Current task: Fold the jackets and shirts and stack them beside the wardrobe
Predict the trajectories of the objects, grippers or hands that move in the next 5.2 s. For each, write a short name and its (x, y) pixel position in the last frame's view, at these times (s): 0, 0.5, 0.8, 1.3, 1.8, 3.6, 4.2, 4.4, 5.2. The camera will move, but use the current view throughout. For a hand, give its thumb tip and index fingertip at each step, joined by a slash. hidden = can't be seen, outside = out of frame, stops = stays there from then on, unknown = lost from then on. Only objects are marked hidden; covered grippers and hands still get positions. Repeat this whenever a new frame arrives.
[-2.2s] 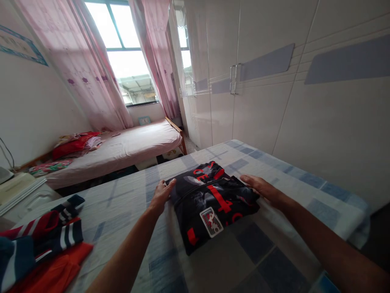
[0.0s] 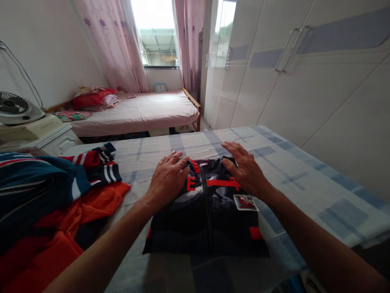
black jacket with red lettering: (206, 208) (204, 200) (202, 199) (204, 206) (204, 201) (220, 208) (307, 96) (296, 134) (287, 160)
left hand: (188, 170)/(189, 159) (188, 175)/(181, 165) (197, 204)/(194, 186) (167, 199)/(168, 188) (176, 181)/(175, 172) (167, 204)/(174, 203) (170, 201)/(172, 190) (169, 202)/(172, 190) (171, 205)/(175, 191)
right hand: (225, 162)/(222, 148) (218, 171)/(223, 162) (208, 205)/(210, 181) (218, 194)/(220, 177) (228, 170)/(229, 164) unknown

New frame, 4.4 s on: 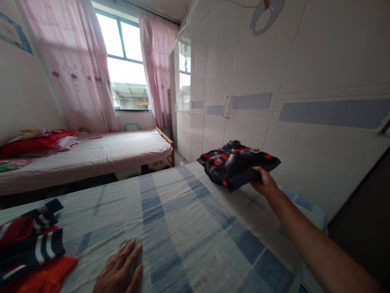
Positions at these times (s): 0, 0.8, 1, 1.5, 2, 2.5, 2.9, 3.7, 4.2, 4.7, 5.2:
black jacket with red lettering: (236, 164) (238, 185) (216, 194) stops
teal varsity jacket with gray sleeves: outside outside outside outside outside hidden hidden (154, 251) (156, 252) (152, 235) (160, 291)
right hand: (251, 169)/(253, 166) (247, 182)/(255, 173) (213, 198)/(213, 187) (198, 218)/(195, 210) (197, 218)/(194, 209) (197, 217)/(194, 209) (197, 217)/(194, 209) (199, 221)/(194, 220) (196, 219)/(194, 202) (226, 176)/(220, 171) (202, 232)/(195, 218)

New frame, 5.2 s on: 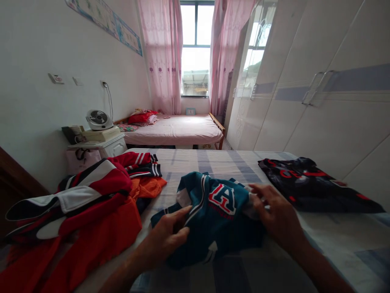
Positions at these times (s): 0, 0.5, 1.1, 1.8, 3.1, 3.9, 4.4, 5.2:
teal varsity jacket with gray sleeves: (213, 218) (209, 206) (210, 183) (193, 194) (233, 185) (210, 189) (214, 186) (223, 208)
left hand: (191, 229)/(197, 210) (207, 244)/(207, 215) (200, 234)/(205, 208) (168, 211)/(171, 201) (145, 151)/(148, 149) (185, 188)/(180, 197) (206, 188)/(205, 184) (205, 185)/(205, 186)
right hand: (254, 198)/(247, 188) (223, 184)/(217, 179) (241, 163)/(239, 159) (232, 173)/(228, 165) unknown

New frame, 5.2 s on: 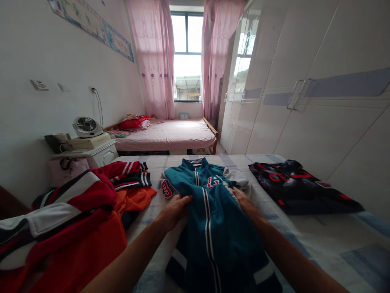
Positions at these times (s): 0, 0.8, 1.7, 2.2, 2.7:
teal varsity jacket with gray sleeves: (210, 220) (207, 218) (201, 223) (202, 214) (205, 205)
left hand: (194, 194)/(194, 195) (175, 192)/(179, 189) (148, 235)/(140, 214) (157, 225)/(159, 220) (151, 218)/(154, 210)

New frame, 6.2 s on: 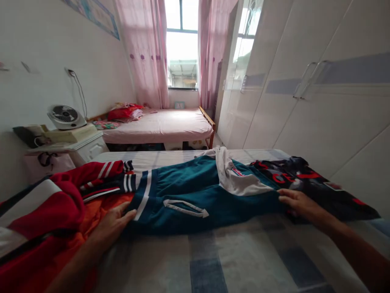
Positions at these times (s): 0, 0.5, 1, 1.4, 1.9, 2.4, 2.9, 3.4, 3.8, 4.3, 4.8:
teal varsity jacket with gray sleeves: (201, 194) (198, 196) (198, 199) (196, 197) (198, 197) (199, 198) (207, 195) (209, 198) (204, 199) (200, 200) (203, 200)
left hand: (142, 209)/(142, 208) (131, 212)/(129, 207) (150, 183)/(145, 180) (141, 173)/(143, 167) (162, 205)/(165, 195) (165, 196)/(166, 190) (223, 161)/(220, 163) unknown
right hand: (277, 198)/(273, 201) (273, 197)/(274, 200) (259, 192)/(267, 183) (258, 195)/(263, 188) (242, 202)/(238, 202) (248, 204)/(247, 209) stops

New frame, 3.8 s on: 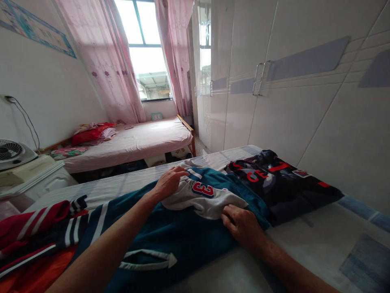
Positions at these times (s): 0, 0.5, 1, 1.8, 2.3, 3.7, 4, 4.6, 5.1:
teal varsity jacket with gray sleeves: (174, 224) (171, 226) (170, 229) (161, 232) (163, 230) (170, 228) (170, 226) (169, 231) (172, 233)
left hand: (178, 180)/(189, 176) (188, 177)/(189, 169) (99, 227)/(103, 223) (71, 264)/(74, 235) (67, 282)/(74, 250) (110, 201)/(113, 200) (110, 208)/(118, 200) (95, 227)/(107, 225) (112, 230)/(120, 217)
right hand: (223, 214)/(226, 222) (222, 213)/(225, 221) (223, 214)/(224, 221) (226, 202)/(223, 202) (234, 218)/(229, 219) unknown

